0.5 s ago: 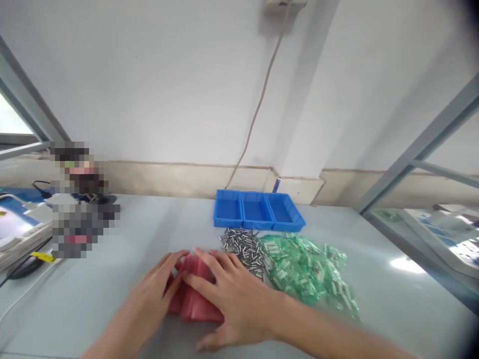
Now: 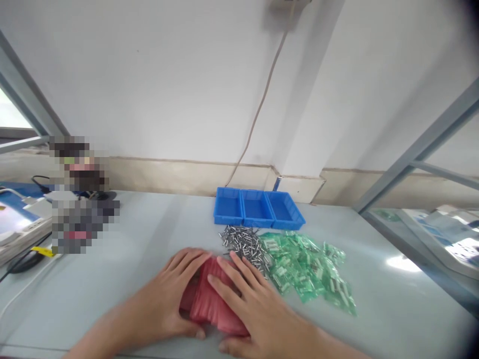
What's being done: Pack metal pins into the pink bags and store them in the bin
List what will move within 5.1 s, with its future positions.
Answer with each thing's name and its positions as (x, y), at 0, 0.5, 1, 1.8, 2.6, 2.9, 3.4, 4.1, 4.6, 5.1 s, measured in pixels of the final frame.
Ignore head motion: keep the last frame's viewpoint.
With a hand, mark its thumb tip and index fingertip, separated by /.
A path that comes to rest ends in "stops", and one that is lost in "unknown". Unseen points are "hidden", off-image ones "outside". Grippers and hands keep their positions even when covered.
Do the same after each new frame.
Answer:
stack of pink plastic bags: (211, 297) (225, 295) (219, 293) (222, 296) (224, 296) (220, 293) (215, 287) stops
left hand: (201, 339)/(211, 258) (211, 331)/(220, 258) (204, 341)/(214, 248) (212, 330)/(222, 250) (196, 316)/(221, 250) (197, 313)/(220, 255) (190, 309)/(201, 249) (194, 265)/(201, 249) stops
right hand: outside/(210, 278) outside/(237, 282) outside/(211, 291) (234, 347)/(217, 283) (239, 341)/(220, 276) (235, 346)/(218, 280) (230, 354)/(208, 285) (217, 358)/(208, 299) (217, 350)/(206, 298) (223, 352)/(205, 286)

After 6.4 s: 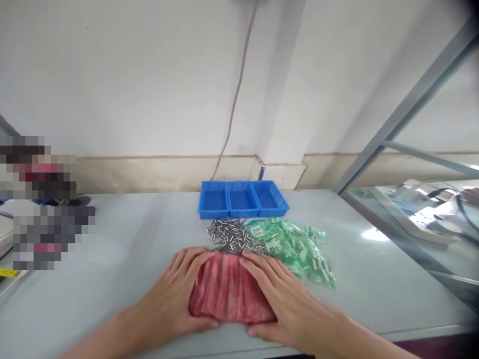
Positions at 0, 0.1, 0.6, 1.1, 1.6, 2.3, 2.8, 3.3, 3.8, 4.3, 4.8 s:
left hand: (217, 325)/(217, 257) (214, 322)/(215, 257) (205, 319)/(211, 255) (222, 223)/(224, 225) (241, 284)/(233, 276) (243, 290)/(232, 280) (237, 268)/(232, 271) (240, 278)/(237, 263) (237, 271)/(239, 262) (236, 269)/(239, 258) (235, 264)/(240, 259)
right hand: (251, 335)/(240, 261) (245, 335)/(235, 261) (245, 322)/(230, 250) (234, 213)/(234, 216) (238, 223)/(241, 228) (236, 226)/(237, 227) (232, 230)/(232, 227) (236, 228)/(234, 227) (236, 230)/(238, 229) (251, 214)/(257, 219) (252, 228)/(263, 224)

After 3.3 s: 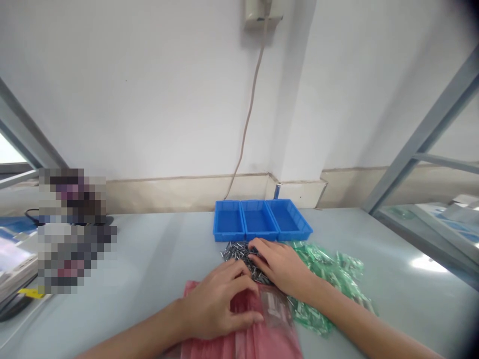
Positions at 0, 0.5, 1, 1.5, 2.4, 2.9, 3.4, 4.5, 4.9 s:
small green packet of metal pins: hidden hidden hidden hidden (264, 232) (256, 238) (256, 242) (255, 247) (258, 239)
left hand: (262, 318)/(258, 298) (258, 308)/(259, 297) (256, 306)/(260, 292) (255, 299)/(260, 293) (258, 229)/(251, 217) (253, 234)/(251, 229) (245, 237)/(257, 235) (247, 234)/(247, 254) (249, 235)/(251, 241)
right hand: (253, 254)/(251, 252) (254, 256)/(255, 255) (269, 238)/(275, 244) (272, 254)/(283, 249) (272, 229)/(271, 232) (268, 236)/(269, 237) (266, 246)/(264, 243) (269, 246)/(258, 243) (266, 238)/(262, 237)

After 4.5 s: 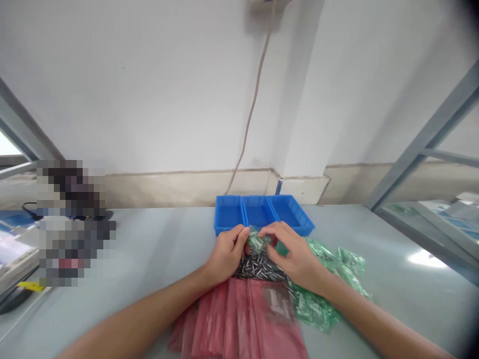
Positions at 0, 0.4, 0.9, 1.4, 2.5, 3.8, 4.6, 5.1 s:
small green packet of metal pins: (257, 242) (260, 235) (260, 234) (262, 235) (258, 233) (257, 233) (262, 233) (260, 238)
left hand: (248, 229)/(248, 249) (251, 231)/(252, 237) (254, 240)/(258, 223) (255, 240)/(261, 232) (253, 234)/(253, 243) (248, 234)/(254, 237) (252, 238)/(256, 228) (255, 243)/(258, 231)
right hand: (270, 242)/(260, 239) (267, 234)/(263, 233) (269, 233)/(265, 235) (268, 240)/(262, 232) (273, 237)/(261, 233) (272, 236)/(262, 232) (270, 232)/(271, 225) (275, 232)/(265, 233)

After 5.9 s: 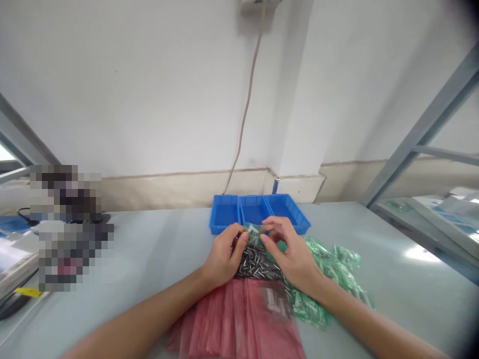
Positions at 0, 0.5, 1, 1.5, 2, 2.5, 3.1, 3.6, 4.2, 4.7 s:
small green packet of metal pins: (253, 234) (253, 237) (253, 233) (255, 233) (255, 237) (255, 240) (255, 239) (256, 236) (263, 236) (266, 242)
left hand: (246, 234)/(247, 243) (247, 235)/(249, 245) (252, 240)/(252, 241) (250, 239)/(253, 239) (251, 243)/(252, 245) (252, 243)/(253, 245) (252, 242)/(253, 241) (253, 243)/(252, 241) (253, 245)/(255, 245) (256, 246)/(259, 247)
right hand: (264, 235)/(263, 223) (260, 237)/(257, 235) (262, 233)/(259, 235) (259, 237)/(256, 238) (260, 241)/(257, 239) (262, 244)/(262, 247) (260, 242)/(257, 237) (269, 235)/(268, 230) (266, 225)/(262, 227) (271, 228)/(266, 232)

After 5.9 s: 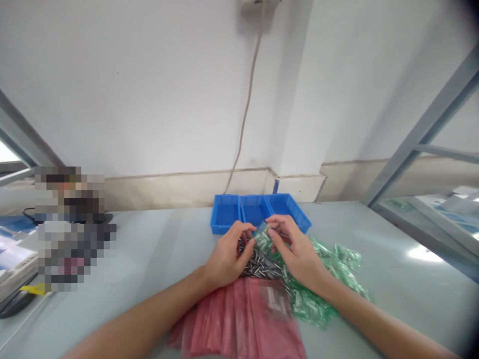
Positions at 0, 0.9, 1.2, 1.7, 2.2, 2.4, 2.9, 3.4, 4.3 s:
right hand: (270, 230)/(267, 223) (270, 230)/(267, 222) (270, 230)/(266, 221) (262, 236)/(262, 221) (263, 234)/(262, 221) (263, 235)/(263, 221) (264, 235)/(261, 233) (262, 238)/(260, 236) (262, 240)/(261, 239)

